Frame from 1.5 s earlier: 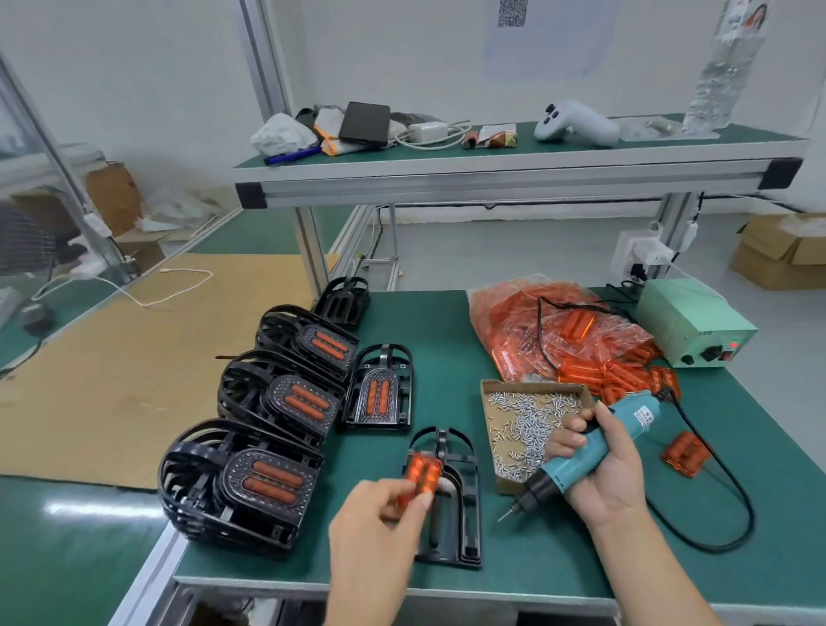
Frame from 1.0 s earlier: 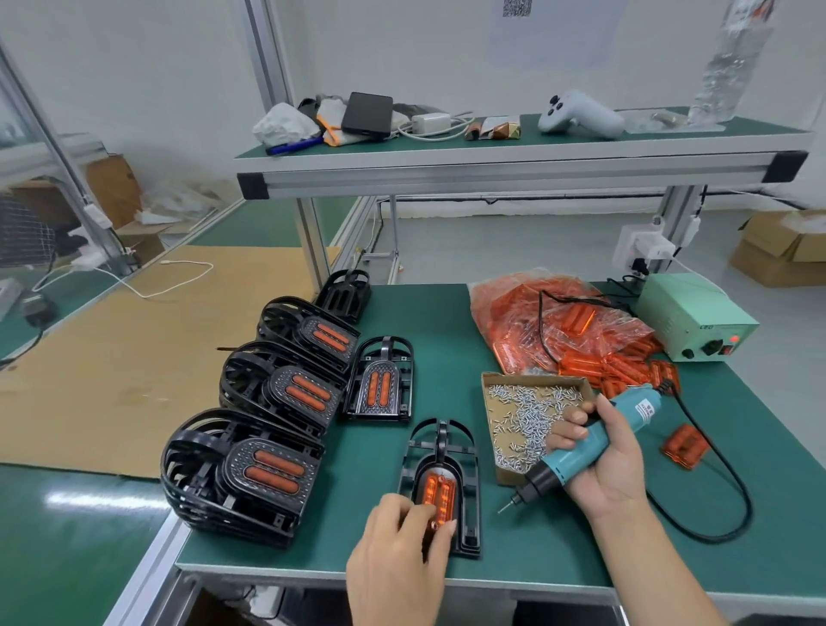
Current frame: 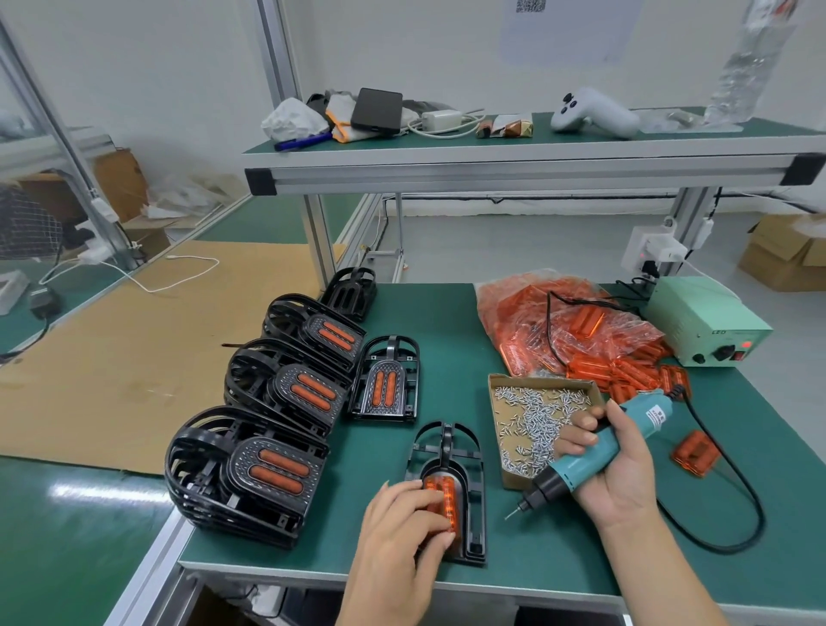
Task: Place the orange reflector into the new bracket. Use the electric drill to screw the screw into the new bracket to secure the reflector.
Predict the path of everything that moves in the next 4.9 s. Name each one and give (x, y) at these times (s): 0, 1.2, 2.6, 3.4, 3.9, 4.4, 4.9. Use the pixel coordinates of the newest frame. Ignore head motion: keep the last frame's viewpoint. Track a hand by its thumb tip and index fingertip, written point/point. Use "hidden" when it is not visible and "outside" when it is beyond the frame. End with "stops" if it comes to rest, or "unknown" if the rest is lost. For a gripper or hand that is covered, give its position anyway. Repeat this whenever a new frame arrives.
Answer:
left hand: (450, 532)/(449, 528) (446, 499)/(433, 497) (444, 538)/(447, 532) (516, 446)/(515, 448) (519, 450)/(521, 442) (499, 473)/(510, 466) (472, 504)/(477, 516)
right hand: (604, 402)/(598, 415) (602, 402)/(597, 415) (601, 401)/(597, 415) (601, 402)/(597, 415) (600, 403)/(595, 416) (622, 400)/(611, 413) (613, 398)/(600, 408)

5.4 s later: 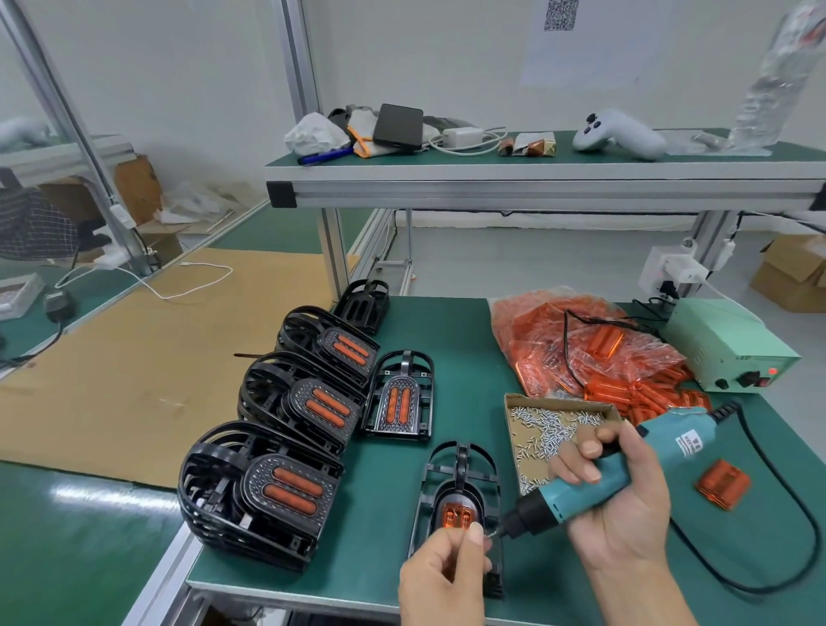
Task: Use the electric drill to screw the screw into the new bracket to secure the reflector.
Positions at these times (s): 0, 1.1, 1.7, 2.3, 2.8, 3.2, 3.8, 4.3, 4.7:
orange reflector: (457, 524) (463, 539) (464, 540) (463, 541) (460, 538) (469, 533) (475, 525) (477, 526) (477, 519)
black plastic bracket: (460, 514) (467, 523) (466, 522) (469, 523) (464, 522) (472, 517) (478, 515) (480, 514) (478, 498)
teal electric screwdriver: (616, 474) (530, 417) (493, 414) (477, 419) (466, 424) (509, 419) (496, 441) (495, 421) (631, 429)
left hand: (480, 531)/(499, 555) (468, 508)/(463, 508) (470, 508)/(459, 516) (465, 509)/(454, 491) (458, 550)/(455, 534) (470, 543)/(467, 532) (467, 525)/(465, 530) (472, 535)/(470, 532) (471, 514)/(469, 517)
right hand: (612, 419)/(605, 440) (489, 382)/(505, 396) (450, 393)/(459, 413) (430, 403)/(440, 425) (418, 418)/(423, 437) (463, 405)/(470, 418) (441, 446)/(452, 458) (451, 433)/(453, 436) (650, 380)/(639, 392)

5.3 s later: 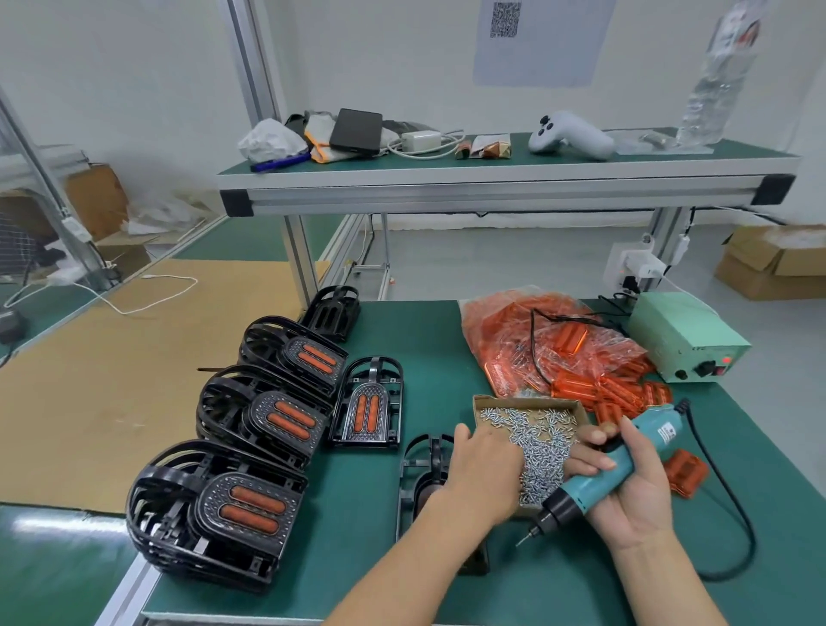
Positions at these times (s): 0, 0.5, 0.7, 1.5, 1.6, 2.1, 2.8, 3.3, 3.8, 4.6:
orange reflector: (435, 525) (431, 523) (431, 523) (431, 523) (431, 523) (431, 523) (432, 531) (430, 526) (429, 524) (444, 545)
black plastic bracket: (432, 497) (432, 497) (432, 497) (432, 497) (432, 497) (432, 497) (437, 508) (437, 510) (438, 510) (439, 528)
teal electric screwdriver: (607, 469) (604, 469) (603, 470) (596, 492) (594, 493) (586, 495) (545, 461) (479, 448) (463, 450) (427, 468)
left hand: (505, 468)/(509, 471) (520, 454)/(521, 465) (508, 483)/(511, 484) (468, 569)/(473, 590) (466, 571)/(471, 592) (463, 567)/(471, 596) (449, 563)/(447, 561) (452, 560)/(446, 548) (449, 559)/(445, 545) (442, 568)/(437, 555)
right hand: (617, 415)/(611, 432) (611, 422)/(608, 437) (613, 422)/(610, 436) (621, 444)/(608, 456) (618, 449)/(607, 460) (597, 450)/(590, 465) (509, 426)/(523, 432) (435, 429)/(446, 444) (418, 433)/(430, 452) (377, 473)/(394, 492)

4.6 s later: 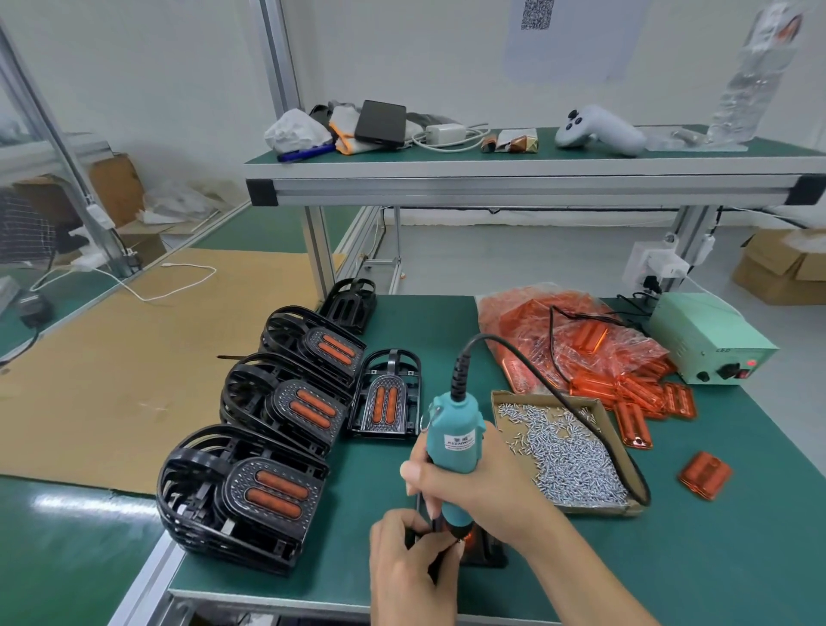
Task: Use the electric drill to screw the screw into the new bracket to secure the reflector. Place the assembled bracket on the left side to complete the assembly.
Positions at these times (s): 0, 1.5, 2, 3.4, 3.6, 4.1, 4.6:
orange reflector: (467, 536) (460, 519) (460, 517) (421, 441) (411, 411) (390, 400) (385, 402)
black plastic bracket: (460, 519) (463, 499) (463, 498) (419, 430) (405, 397) (388, 387) (384, 389)
teal electric screwdriver: (456, 458) (576, 455) (576, 456) (591, 453) stops
left hand: (460, 559)/(456, 546) (520, 590)/(465, 554) (530, 595)/(468, 559) (384, 442)/(441, 448) (368, 430)/(394, 431) (394, 438)/(375, 425) (393, 443)/(366, 426)
right hand: (403, 462)/(419, 481) (544, 431)/(564, 436) (543, 429)/(567, 428) (454, 433)/(450, 426) (445, 399)/(437, 391) (422, 389)/(419, 387) (411, 393)/(408, 381)

